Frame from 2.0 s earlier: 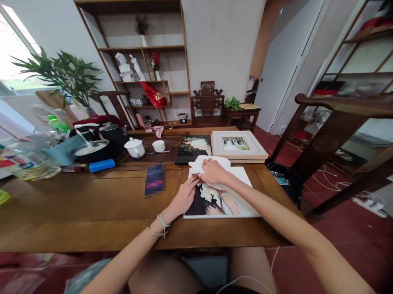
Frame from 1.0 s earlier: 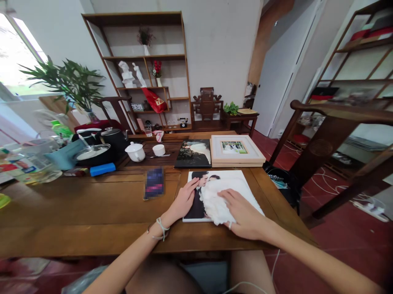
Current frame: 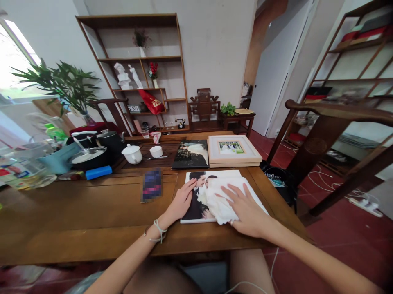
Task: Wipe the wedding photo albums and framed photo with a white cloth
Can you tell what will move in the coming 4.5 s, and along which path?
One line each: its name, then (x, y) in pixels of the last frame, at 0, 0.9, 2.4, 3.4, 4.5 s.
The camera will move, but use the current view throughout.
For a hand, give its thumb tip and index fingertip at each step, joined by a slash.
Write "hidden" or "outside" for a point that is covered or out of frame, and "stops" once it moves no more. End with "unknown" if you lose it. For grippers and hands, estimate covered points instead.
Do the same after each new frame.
white cloth: (231, 198) (233, 202) (226, 176) (227, 177) (222, 175)
right hand: (232, 220)/(216, 196) (232, 224)/(220, 204) (223, 190)/(223, 183) (224, 189)/(223, 181) (215, 187)/(215, 177)

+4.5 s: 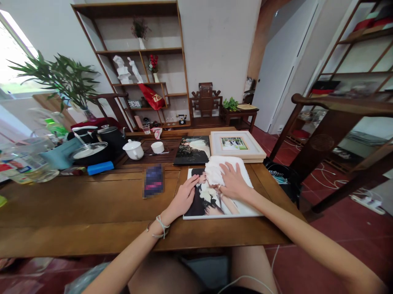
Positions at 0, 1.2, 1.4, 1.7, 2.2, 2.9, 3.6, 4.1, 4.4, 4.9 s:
white cloth: (225, 171) (219, 201) (221, 188) (213, 167) (217, 169) (221, 175) (221, 199) (228, 175) (229, 191) (226, 180)
right hand: (218, 184)/(218, 174) (207, 224)/(203, 197) (212, 206)/(210, 190) (206, 175)/(210, 174) (215, 179)/(215, 175) (213, 186)/(212, 177) (210, 221)/(205, 194) (221, 188)/(220, 176) (219, 212)/(214, 188) (219, 196)/(218, 180)

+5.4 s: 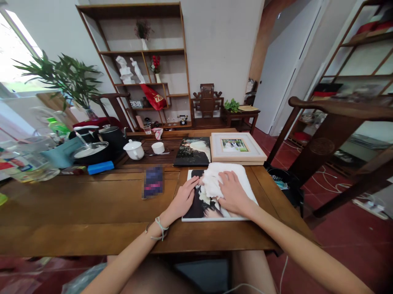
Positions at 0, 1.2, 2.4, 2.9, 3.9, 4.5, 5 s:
white cloth: (226, 180) (231, 195) (238, 174) (238, 186) (233, 182) (225, 190) (234, 190)
right hand: (216, 195)/(215, 181) (226, 216)/(224, 199) (233, 186)/(233, 179) (228, 202)/(229, 191) (230, 198)/(228, 191) (217, 212)/(215, 192) (228, 207)/(225, 191)

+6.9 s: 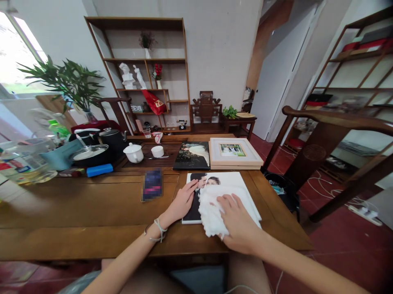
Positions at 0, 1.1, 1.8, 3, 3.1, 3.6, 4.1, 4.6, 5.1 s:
white cloth: (225, 208) (213, 172) (220, 177) (221, 185) (221, 188) (220, 210) (224, 188) (221, 206) (218, 176)
right hand: (216, 232)/(214, 211) (202, 180)/(206, 179) (214, 187)/(218, 185) (212, 198)/(212, 189) (211, 203)/(211, 191) (213, 236)/(205, 205) (219, 204)/(218, 192) (218, 229)/(206, 205) (210, 188)/(211, 178)

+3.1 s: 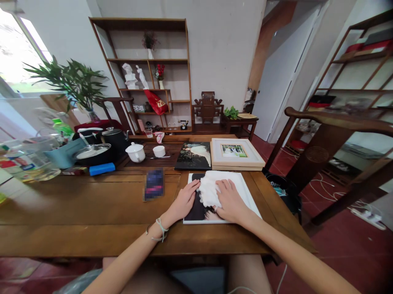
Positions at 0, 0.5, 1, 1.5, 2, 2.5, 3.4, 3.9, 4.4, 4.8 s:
white cloth: (222, 189) (222, 211) (225, 189) (223, 207) (219, 176) (224, 191) (208, 204) (210, 205) (291, 181) (273, 204)
white wedding photo plaque with gold stand: (221, 198) (221, 198) (221, 198) (221, 198) (221, 198) (221, 198) (222, 197) (224, 195) (244, 174) (230, 185)
left hand: (194, 193)/(202, 184) (194, 193)/(202, 184) (195, 193)/(202, 184) (194, 193)/(202, 184) (194, 193)/(202, 184) (194, 191)/(198, 181) (179, 179)/(185, 179) (177, 174)/(183, 176) (204, 192)/(207, 190) (197, 185)/(198, 184)
right hand: (212, 204)/(212, 192) (213, 237)/(206, 206) (220, 204)/(219, 193) (219, 230)/(208, 205) (211, 189)/(212, 179) (221, 208)/(221, 199) (205, 231)/(195, 200) (221, 213)/(205, 197) (256, 176)/(276, 171) (267, 190)/(269, 187)

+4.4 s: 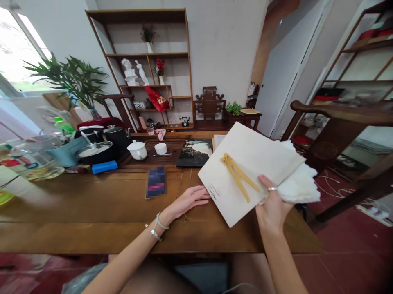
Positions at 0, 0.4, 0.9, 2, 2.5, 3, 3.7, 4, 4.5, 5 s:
white cloth: (300, 180) (279, 203) (269, 180) (244, 188) (241, 186) (240, 184) (241, 180) (242, 180) (244, 194) (241, 191)
white wedding photo plaque with gold stand: (249, 171) (234, 183) (226, 196) (223, 196) stops
left hand: (206, 190)/(210, 188) (200, 183)/(201, 182) (197, 181)/(196, 185) (202, 195)/(195, 186) (200, 195)/(193, 191) (206, 192)/(206, 182) (204, 191)/(203, 179) stops
right hand: (262, 175)/(283, 169) (273, 188)/(274, 185) (267, 190)/(272, 176) (246, 202)/(232, 187) (243, 197)/(230, 185) (242, 196)/(229, 182) (243, 194)/(229, 178) (239, 194)/(232, 180) (246, 213)/(231, 192) (235, 208)/(229, 195)

